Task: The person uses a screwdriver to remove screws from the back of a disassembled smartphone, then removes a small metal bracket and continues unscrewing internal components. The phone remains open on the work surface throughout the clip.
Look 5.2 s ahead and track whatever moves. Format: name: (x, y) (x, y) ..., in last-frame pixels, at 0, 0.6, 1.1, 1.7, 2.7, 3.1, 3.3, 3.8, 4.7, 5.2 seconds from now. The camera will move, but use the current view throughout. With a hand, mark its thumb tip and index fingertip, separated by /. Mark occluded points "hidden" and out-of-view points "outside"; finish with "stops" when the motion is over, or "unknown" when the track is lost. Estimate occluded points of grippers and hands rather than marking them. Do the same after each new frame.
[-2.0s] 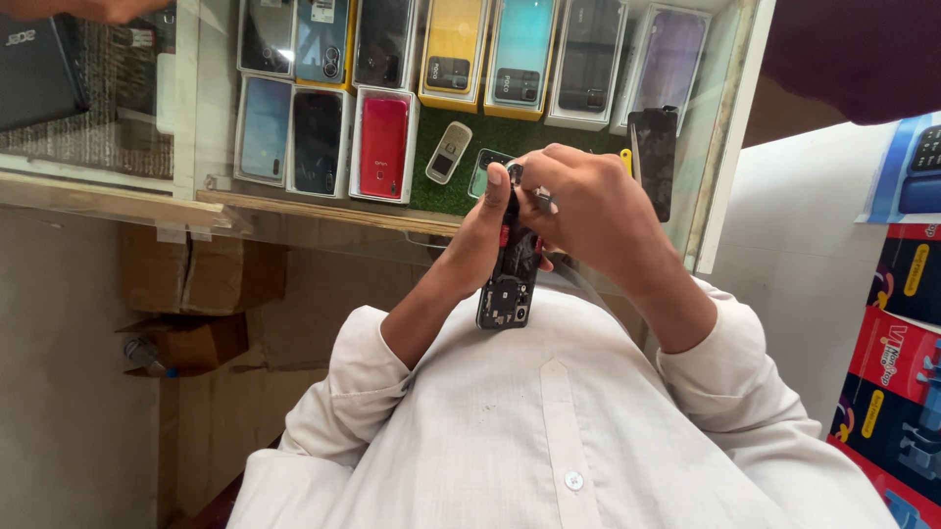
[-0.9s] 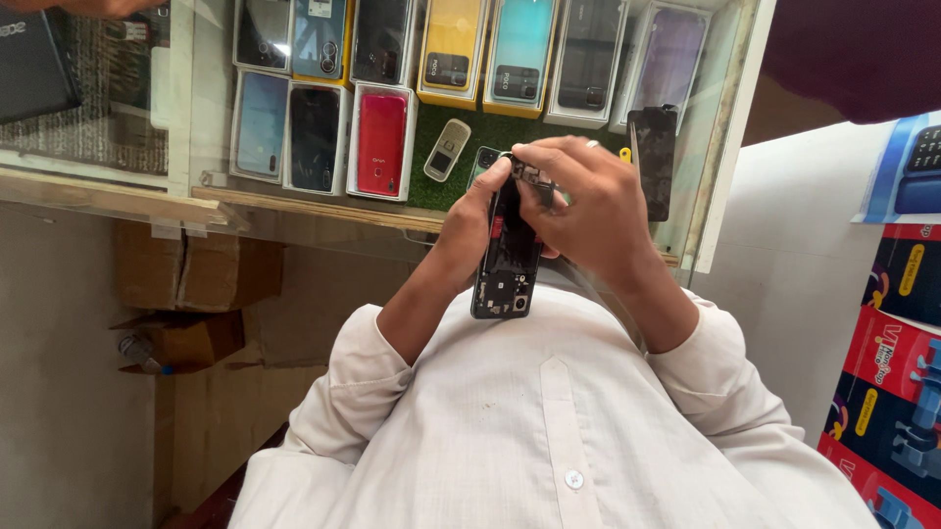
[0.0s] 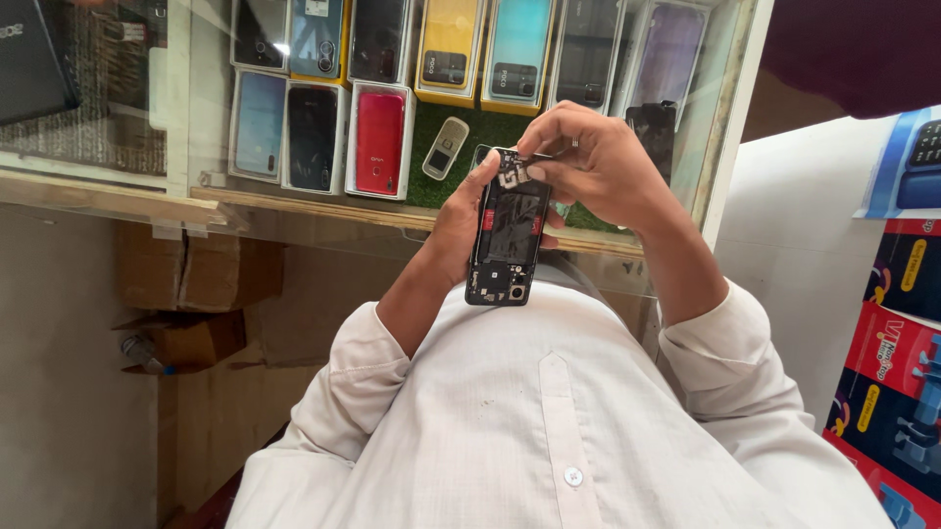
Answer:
black disassembled smartphone: (509, 229) (510, 235) (507, 240) (482, 240) (473, 251) (487, 252) (491, 250) (511, 256) (526, 248) (508, 176)
small metal bracket: (518, 172) (528, 170) (582, 133) (582, 168) (537, 175) hidden hidden hidden hidden hidden
left hand: (489, 150)/(548, 169) (486, 156)/(545, 150) (480, 158)/(549, 152) (446, 165)/(515, 166) (446, 180)/(505, 169) (452, 171)/(521, 169) (456, 167)/(525, 167) (475, 156)/(564, 167) (454, 158)/(576, 188) (356, 188)/(478, 110)
right hand: (536, 171)/(532, 165) (545, 172)/(552, 168) (592, 148)/(591, 131) (585, 177)/(592, 171) (544, 172)/(542, 165) (557, 179)/(557, 188) (601, 254)/(599, 270) outside (591, 194)/(573, 174) (595, 202)/(582, 168)

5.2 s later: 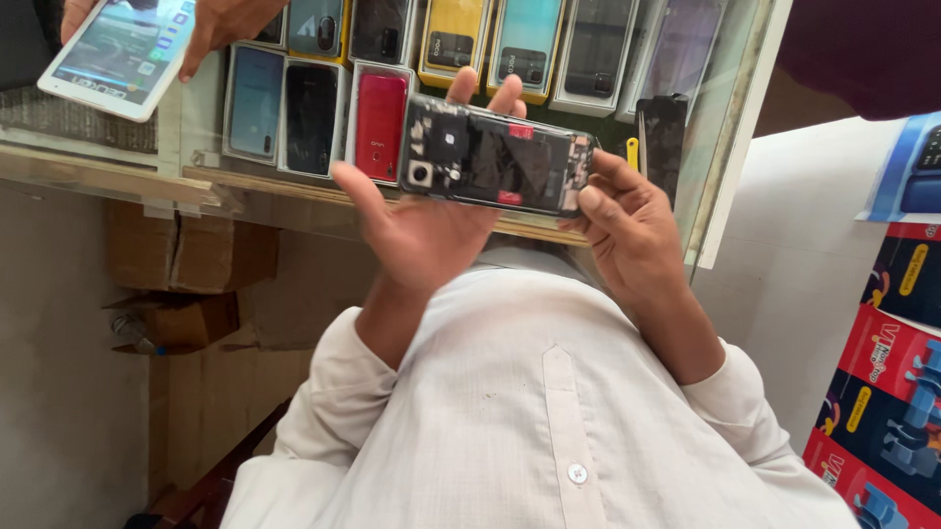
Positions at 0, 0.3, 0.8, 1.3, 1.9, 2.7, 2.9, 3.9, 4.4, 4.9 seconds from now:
black disassembled smartphone: (497, 159) (469, 176) (460, 201) (453, 220) (455, 223) (449, 220) (450, 221) (470, 228) (446, 240) (463, 253)
green and yellow screwdriver: (609, 201) (609, 201) (609, 201) (609, 201) (609, 201) (609, 201) (609, 201) (609, 201) (609, 201) (641, 223)
left hand: (328, 167)/(466, 84) (332, 181)/(452, 101) (335, 196)/(455, 138) (349, 209)/(452, 158) (339, 192)/(457, 152) (334, 173)/(460, 146) (335, 169)/(464, 147) (374, 171)/(476, 156) (356, 174)/(463, 174) (363, 171)/(484, 171)
right hand: (591, 191)/(579, 153) (565, 209)/(564, 165) (550, 228)/(550, 213) (530, 254)/(535, 243) (536, 256)/(534, 245) (550, 249)/(542, 256) (553, 253)/(542, 260) (545, 255)/(538, 256) (644, 218)/(655, 213) (630, 234)/(652, 229)

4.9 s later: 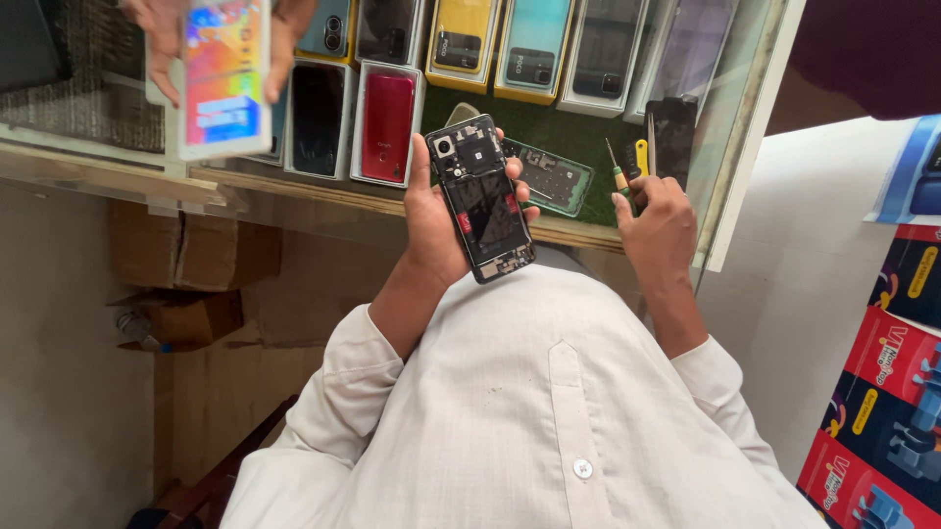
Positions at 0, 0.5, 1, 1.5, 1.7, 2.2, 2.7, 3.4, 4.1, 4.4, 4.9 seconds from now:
black disassembled smartphone: (481, 198) (484, 194) (476, 187) (483, 187) (488, 191) (481, 194) (477, 186) (416, 148) (365, 130) (363, 123) (367, 90)
green and yellow screwdriver: (620, 181) (625, 167) (560, 166) (551, 161) (549, 160) (543, 166) (535, 142) (417, 83) (306, 50) (328, 60) (364, 35)
left hand: (407, 135)/(497, 134) (419, 129)/(506, 135) (419, 125)/(498, 129) (443, 134)/(506, 135) (460, 141)/(509, 139) (454, 140)/(503, 147) (446, 129)/(495, 143) (390, 81)/(440, 112) (361, 63)/(399, 105) (359, 56)/(399, 102) (356, 16)/(405, 68)
right hand: (616, 198)/(634, 193) (629, 179)/(628, 174) (571, 182)/(571, 162) (569, 173)/(568, 165) (561, 171)/(565, 165) (551, 173)/(548, 170) (542, 155)/(544, 113) (465, 128)/(472, 106) (398, 113)/(413, 95) (409, 124)/(422, 112) (431, 103)/(441, 101)

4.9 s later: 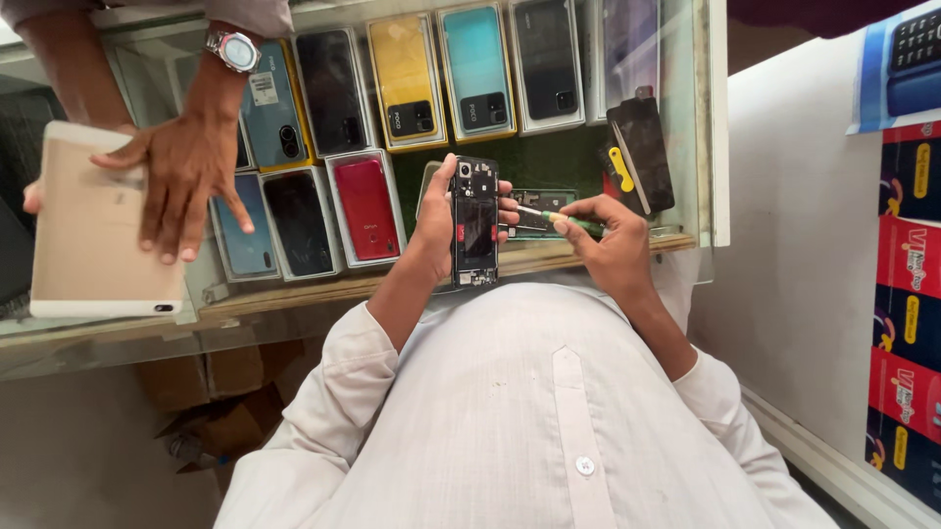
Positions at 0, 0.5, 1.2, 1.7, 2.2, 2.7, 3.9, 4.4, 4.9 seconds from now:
green and yellow screwdriver: (553, 217) (526, 198) (530, 208) (535, 211) (537, 209) (534, 206) (545, 210) (572, 217) (523, 201)
left hand: (446, 154)/(506, 186) (457, 144)/(511, 174) (473, 161)/(505, 183) (476, 165)/(507, 189) (472, 163)/(504, 188) (474, 160)/(507, 188) (458, 151)/(508, 183) (469, 154)/(518, 188) (474, 151)/(525, 186)
right hand: (557, 219)/(564, 211) (528, 198)/(534, 189) (526, 205)/(531, 198) (537, 205)/(536, 203) (535, 202)/(537, 185) (536, 213)/(543, 186) (543, 219)/(553, 201) (573, 221)/(584, 208) (527, 205)/(532, 190)

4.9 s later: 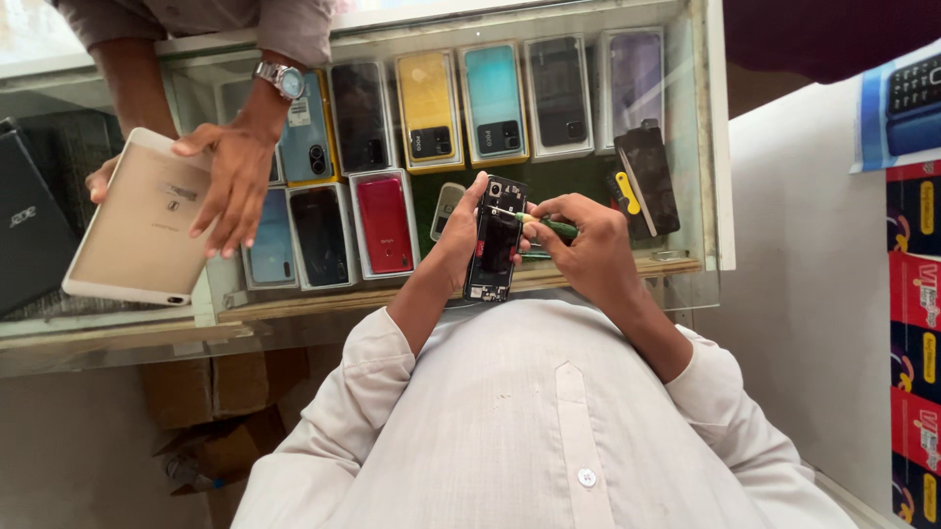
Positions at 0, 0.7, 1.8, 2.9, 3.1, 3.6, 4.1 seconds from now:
black disassembled smartphone: (496, 240) (492, 244) (519, 250) (514, 248) (517, 248) (524, 236) (526, 234)
green and yellow screwdriver: (528, 219) (542, 218) (574, 226) (584, 223) (587, 219) (607, 237) (635, 226)
left hand: (481, 170)/(531, 207) (492, 181)/(521, 212) (518, 181)/(546, 218) (520, 177)/(546, 216) (523, 176)/(550, 215) (498, 157)/(561, 198) (507, 155)/(558, 196)
right hand: (531, 223)/(537, 209) (537, 222)/(546, 210) (582, 219)/(580, 201) (580, 227)/(591, 207) (588, 230)/(598, 211) (609, 242)/(618, 227) (646, 227)/(646, 224)

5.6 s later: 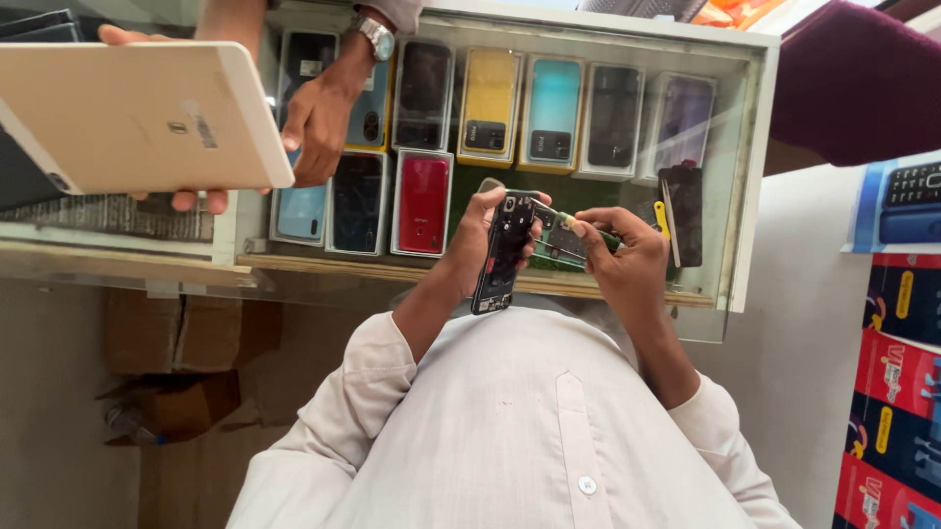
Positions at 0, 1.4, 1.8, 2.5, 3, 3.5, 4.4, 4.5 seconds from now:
black disassembled smartphone: (503, 253) (540, 279) (575, 274) (597, 272) (576, 256) (555, 237) (568, 315) (561, 332)
green and yellow screwdriver: (569, 222) (620, 242) (661, 230) (685, 227) (667, 220) (673, 213) (706, 220) (706, 220)
left hand: (499, 189)/(545, 201) (551, 223)/(574, 232) (581, 214)/(603, 225) (603, 211)/(623, 222) (582, 195)/(602, 211) (540, 174)/(577, 189) (493, 291)/(550, 255) (486, 319)/(536, 276)
right hand: (576, 222)/(579, 218) (618, 243)/(624, 219) (655, 225)/(643, 219) (681, 229)/(675, 218) (662, 231)/(664, 216) (671, 217)/(668, 211) (667, 229)/(670, 210) (638, 244)/(638, 230)

